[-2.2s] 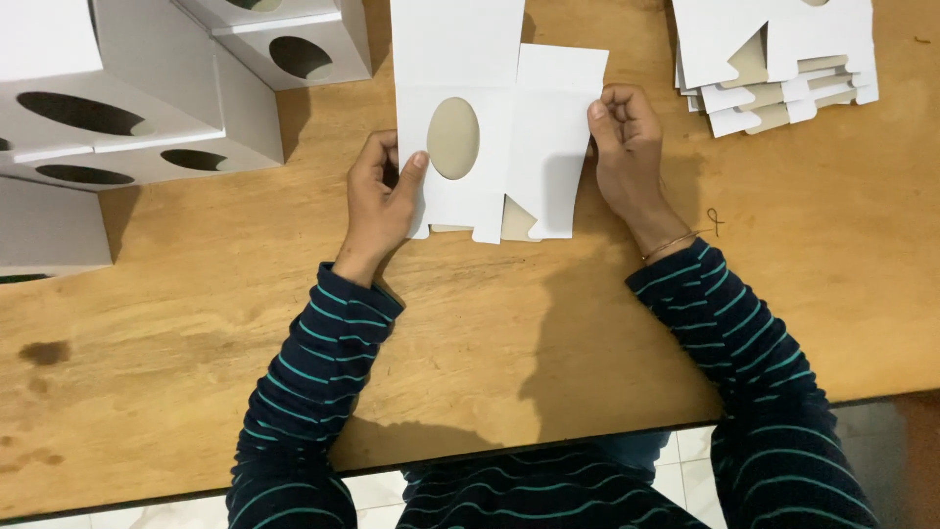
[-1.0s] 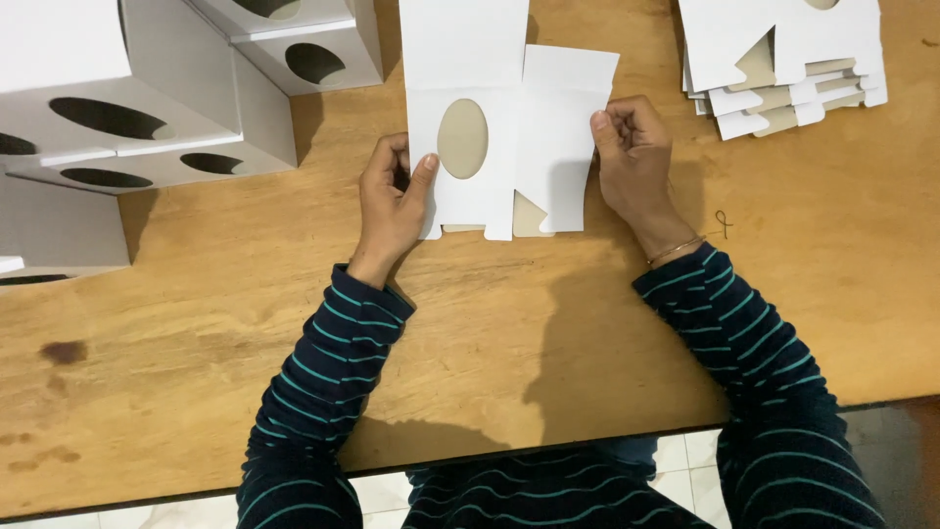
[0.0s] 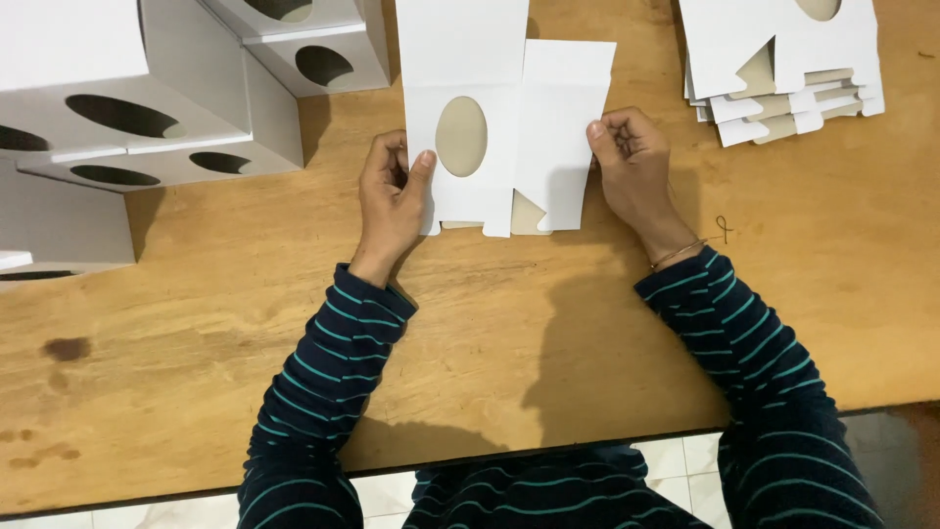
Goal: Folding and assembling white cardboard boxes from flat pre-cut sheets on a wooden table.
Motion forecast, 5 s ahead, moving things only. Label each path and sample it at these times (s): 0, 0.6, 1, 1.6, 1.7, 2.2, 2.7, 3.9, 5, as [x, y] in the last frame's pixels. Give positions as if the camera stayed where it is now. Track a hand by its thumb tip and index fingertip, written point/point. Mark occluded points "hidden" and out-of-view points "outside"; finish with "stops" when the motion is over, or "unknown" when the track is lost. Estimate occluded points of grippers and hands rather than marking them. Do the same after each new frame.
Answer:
right hand: [596, 121]/[596, 131] [595, 121]/[593, 130] [590, 124]/[591, 136] [584, 131]/[590, 148] [582, 130]/[589, 148] [580, 136]/[587, 162] [583, 134]/[581, 144] [583, 137]/[592, 165] [585, 138]/[600, 179]

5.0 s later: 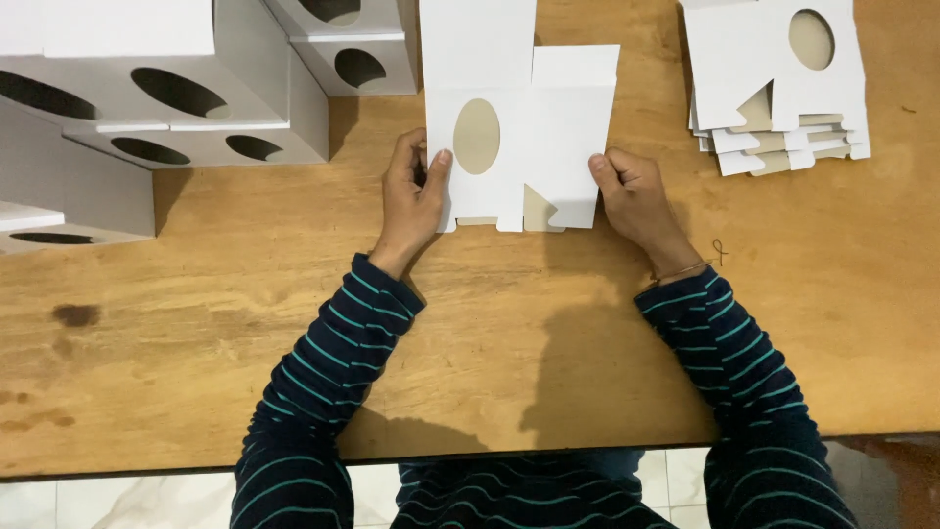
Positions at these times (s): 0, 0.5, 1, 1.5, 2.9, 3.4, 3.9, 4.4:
right hand: [597, 152]/[609, 192] [595, 151]/[610, 195] [587, 161]/[608, 197] stops

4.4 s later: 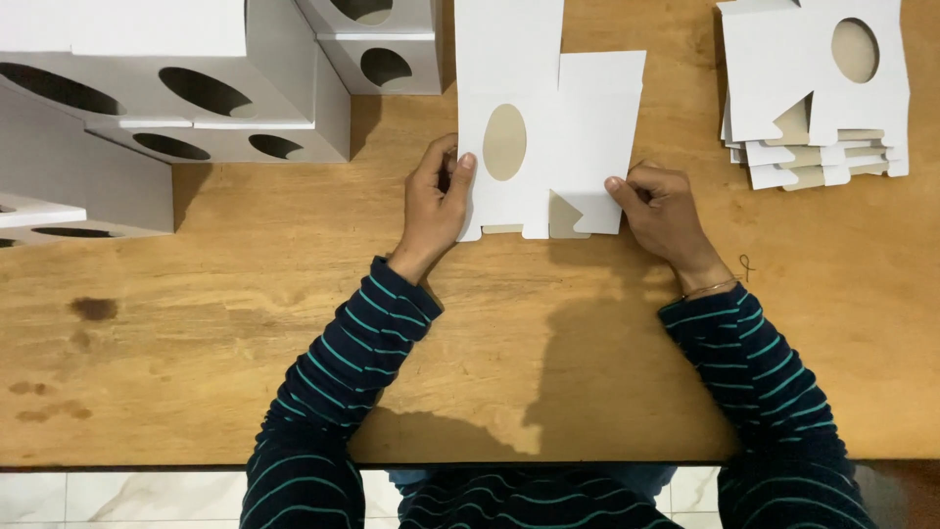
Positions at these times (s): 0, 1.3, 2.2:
left hand: [465, 158]/[471, 139] [479, 164]/[472, 117] [471, 160]/[470, 120]

